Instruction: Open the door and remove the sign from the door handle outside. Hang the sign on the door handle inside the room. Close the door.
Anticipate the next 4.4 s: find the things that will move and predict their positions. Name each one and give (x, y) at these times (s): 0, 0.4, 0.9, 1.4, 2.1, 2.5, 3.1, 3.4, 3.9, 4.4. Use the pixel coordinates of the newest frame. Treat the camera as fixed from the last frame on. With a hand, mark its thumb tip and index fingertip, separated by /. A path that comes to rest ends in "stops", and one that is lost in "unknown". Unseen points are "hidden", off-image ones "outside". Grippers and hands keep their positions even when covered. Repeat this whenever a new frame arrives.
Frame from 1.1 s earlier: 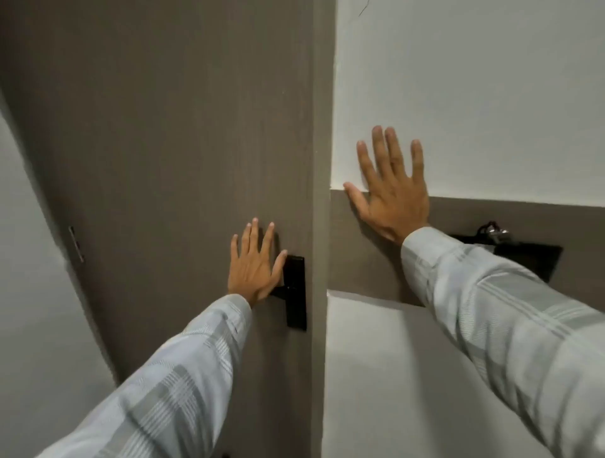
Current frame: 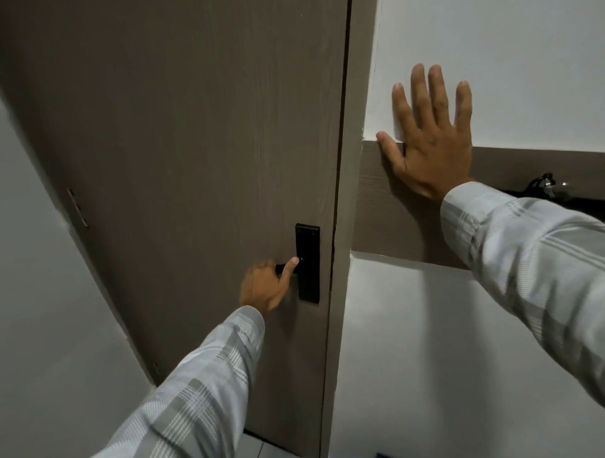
brown wooden door with black lever handle: (208, 184) (197, 182) (183, 177) (161, 189) (126, 220) (163, 370) stops
white do-not-disturb hanger sign: hidden hidden hidden (250, 327) (245, 336) (467, 418) outside outside outside hidden
left hand: (295, 258)/(280, 279) (285, 278)/(261, 284) (248, 298)/(223, 285) (259, 296)/(230, 229) (252, 358)/(214, 301) (436, 409)/(442, 437) outside outside outside (520, 417)/(498, 371)
right hand: (380, 132)/(402, 78) (381, 135)/(398, 87) (334, 272)/(325, 236) (255, 328)/(263, 302) (263, 336)/(257, 345) outside outside outside outside (542, 398)/(530, 365)

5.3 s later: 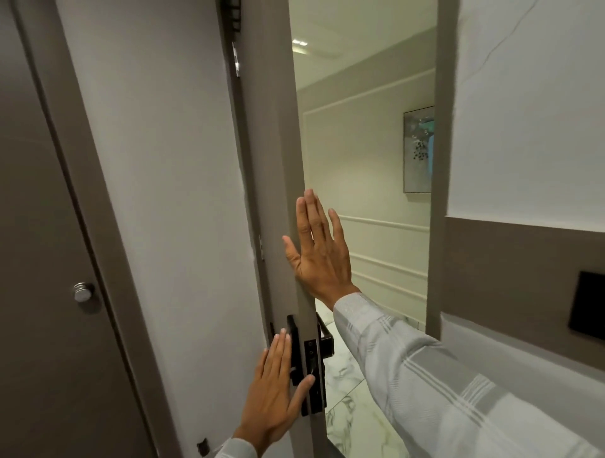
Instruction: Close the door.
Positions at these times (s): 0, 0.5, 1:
brown wooden door with black lever handle: (281, 227) (323, 236) (331, 235)
left hand: (309, 375)/(286, 334) (376, 346)/(360, 311) (381, 319)/(371, 290)
right hand: (287, 236)/(303, 199) (395, 223)/(382, 187) (404, 210)/(411, 179)

